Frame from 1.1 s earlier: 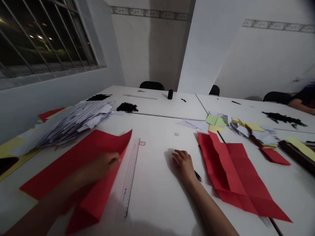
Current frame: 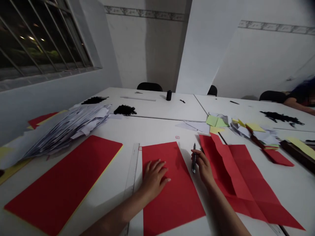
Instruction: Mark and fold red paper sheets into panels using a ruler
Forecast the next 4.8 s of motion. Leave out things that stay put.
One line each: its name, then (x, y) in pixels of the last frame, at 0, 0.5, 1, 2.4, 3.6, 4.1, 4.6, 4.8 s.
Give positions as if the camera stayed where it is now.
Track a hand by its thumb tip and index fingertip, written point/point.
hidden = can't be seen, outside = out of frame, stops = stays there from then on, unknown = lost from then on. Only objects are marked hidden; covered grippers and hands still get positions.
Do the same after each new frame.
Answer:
flat red paper sheet: (168, 182) (165, 183) (173, 188) (172, 194) (171, 198) stops
black pen: (194, 158) (194, 159) (187, 159) stops
left hand: (169, 179)/(170, 171) (152, 164)/(158, 157) (163, 167)/(165, 165) (154, 158)/(157, 154) (158, 160)/(155, 153) (168, 179)/(167, 160) stops
right hand: (196, 156)/(192, 152) (188, 157)/(188, 153) (186, 158)/(182, 152) stops

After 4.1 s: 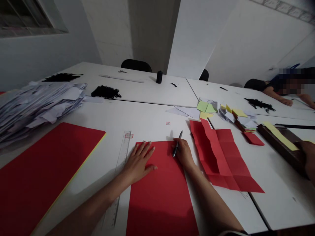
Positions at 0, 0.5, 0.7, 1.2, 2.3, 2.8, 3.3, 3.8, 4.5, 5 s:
clear plastic ruler: (119, 172) (119, 172) (119, 172) (119, 172) (106, 178) (127, 134) (124, 130) (157, 151) (160, 149) (159, 145)
black pen: (177, 144) (177, 145) (177, 145) (177, 145) (176, 142) (176, 143) (176, 142) (195, 139) (170, 151) (174, 149)
left hand: (156, 167)/(155, 148) (156, 166)/(155, 148) (156, 166)/(155, 148) (156, 166)/(156, 150) (124, 147)/(123, 134) (130, 131)/(127, 127) (90, 126)/(88, 121) (146, 160)/(135, 143) (156, 177)/(160, 165) (154, 163)/(155, 151)
right hand: (175, 145)/(174, 140) (176, 145)/(173, 140) (175, 146)/(173, 140) (175, 146)/(173, 140) (176, 145)/(172, 139) (175, 145)/(172, 138) (175, 146)/(172, 139) (194, 136)/(189, 132) (167, 151)/(163, 147) (172, 149)/(167, 146)

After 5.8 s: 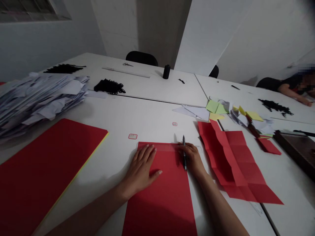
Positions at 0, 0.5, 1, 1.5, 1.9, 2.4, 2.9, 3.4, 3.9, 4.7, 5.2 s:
black pen: (185, 153) (184, 153) (184, 151) (189, 149) (192, 147) (191, 148) (191, 148) (191, 148) (178, 138) (171, 136) (171, 136)
right hand: (182, 151)/(176, 147) (182, 151)/(176, 147) (182, 150)/(177, 147) (186, 146)/(183, 142) (190, 145)/(187, 141) (189, 146)/(186, 143) (189, 146)/(185, 142) (189, 146)/(186, 143) (171, 136)/(167, 134) (160, 137)/(165, 140) (160, 138)/(164, 141)

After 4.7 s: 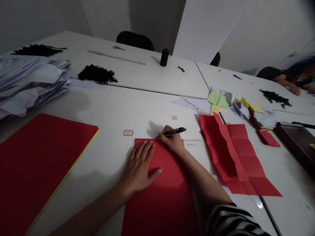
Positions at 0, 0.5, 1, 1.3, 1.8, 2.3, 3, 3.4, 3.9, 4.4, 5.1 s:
flat red paper sheet: (160, 184) (160, 184) (160, 184) (160, 184) (160, 184) (157, 187) (139, 186) (139, 181) stops
clear plastic ruler: (168, 143) (168, 143) (168, 143) (168, 143) (168, 144) (172, 145) (176, 146) (178, 147) (180, 147) (184, 147) (184, 147)
black pen: (171, 132) (171, 132) (171, 132) (173, 130) (167, 148) (176, 154) (179, 152) (182, 149) (184, 146) stops
left hand: (160, 169)/(155, 145) (160, 169)/(156, 146) (160, 169)/(155, 146) (160, 169)/(156, 145) (160, 169)/(155, 146) (157, 168)/(159, 152) (162, 164)/(161, 151) (165, 166)/(164, 149) stops
right hand: (159, 134)/(164, 137) (158, 135)/(163, 138) (158, 135)/(164, 138) (161, 130)/(166, 135) (159, 143)/(152, 140) (171, 149)/(164, 145) (169, 150)/(167, 144) (171, 145)/(172, 141) (174, 141)/(175, 137) stops

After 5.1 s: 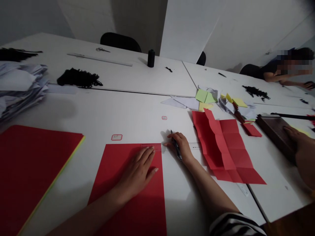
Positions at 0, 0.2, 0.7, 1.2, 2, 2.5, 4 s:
black pen: (176, 146) (176, 146) (176, 146) (176, 146) (176, 145) (179, 141) (155, 133)
right hand: (164, 142)/(167, 138) (164, 143)/(167, 138) (165, 143)/(167, 139) (164, 143)/(167, 138) (164, 143)/(167, 138) (164, 137)/(161, 135) (142, 139)/(148, 141)

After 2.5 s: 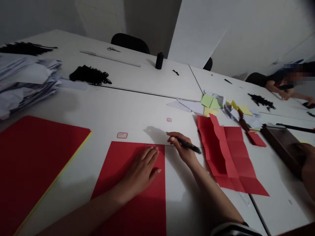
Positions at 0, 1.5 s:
black pen: (185, 143) (160, 134)
right hand: (170, 138)/(166, 136) (147, 138)/(153, 141)

